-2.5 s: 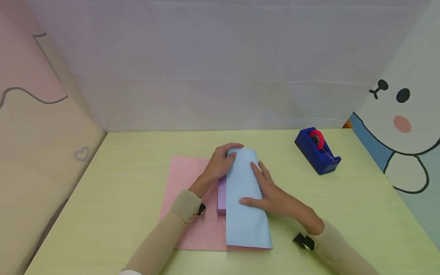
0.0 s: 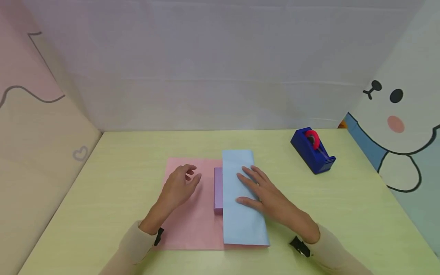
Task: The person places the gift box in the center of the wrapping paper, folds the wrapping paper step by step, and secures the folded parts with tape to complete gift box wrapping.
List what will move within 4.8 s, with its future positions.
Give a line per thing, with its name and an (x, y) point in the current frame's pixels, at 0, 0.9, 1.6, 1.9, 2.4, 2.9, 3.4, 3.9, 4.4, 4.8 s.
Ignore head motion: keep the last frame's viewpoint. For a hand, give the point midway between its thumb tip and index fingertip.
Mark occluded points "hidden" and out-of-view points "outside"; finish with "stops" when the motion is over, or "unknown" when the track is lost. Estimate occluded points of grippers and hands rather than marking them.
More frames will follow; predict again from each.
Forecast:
pink and blue wrapping paper: (216, 201) (216, 200) (215, 200) (214, 201) (214, 200) (216, 199) (218, 198) (222, 197) (231, 197) (237, 198)
left hand: (197, 173) (174, 183) (166, 190) (165, 190) (164, 189) (165, 185) (171, 181) (179, 176) (197, 174) (211, 175)

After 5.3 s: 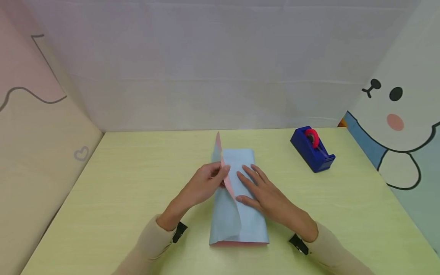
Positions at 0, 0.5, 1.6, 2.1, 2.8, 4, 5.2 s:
left hand: (229, 174) (235, 179) (241, 181) (239, 186) (230, 181) (212, 170) (219, 173)
right hand: (238, 186) (237, 185) (244, 184) (245, 175) (245, 186) (240, 186) (247, 184)

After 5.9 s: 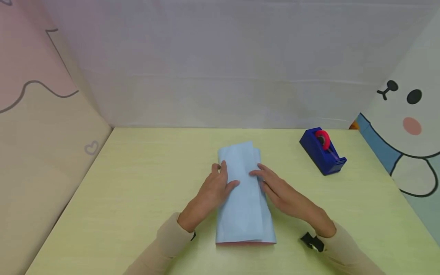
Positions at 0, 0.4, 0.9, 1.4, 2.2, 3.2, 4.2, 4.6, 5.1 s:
left hand: (229, 172) (229, 171) (228, 172) (226, 170) (229, 180) (234, 190) (237, 192) stops
right hand: (254, 180) (253, 180) (255, 178) (256, 177) (254, 180) (256, 181) (299, 166) (315, 162) (329, 160)

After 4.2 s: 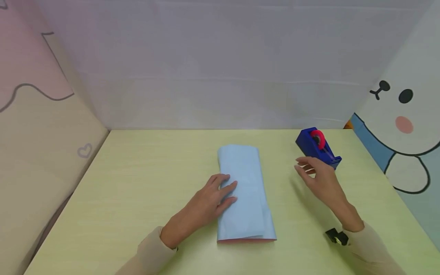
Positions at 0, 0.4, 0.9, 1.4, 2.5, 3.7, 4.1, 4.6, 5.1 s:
piece of clear tape: hidden hidden hidden hidden (332, 155) (336, 162) (337, 163) (334, 166) (329, 166)
right hand: (295, 165) (311, 161) (325, 159) (331, 158) (333, 156) (336, 162) (334, 161) (332, 165) (328, 167)

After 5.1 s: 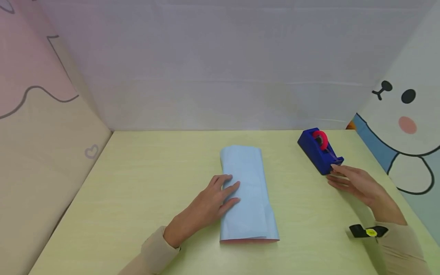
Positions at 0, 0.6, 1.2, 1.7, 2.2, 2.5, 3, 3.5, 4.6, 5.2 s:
piece of clear tape: (331, 167) (321, 171) (303, 174) (291, 175) (281, 174) (274, 174) (264, 177) (256, 180) stops
right hand: (330, 168) (320, 172) (303, 177) (291, 179) (281, 179) (275, 179) (265, 183) (256, 184) (260, 182) (258, 180)

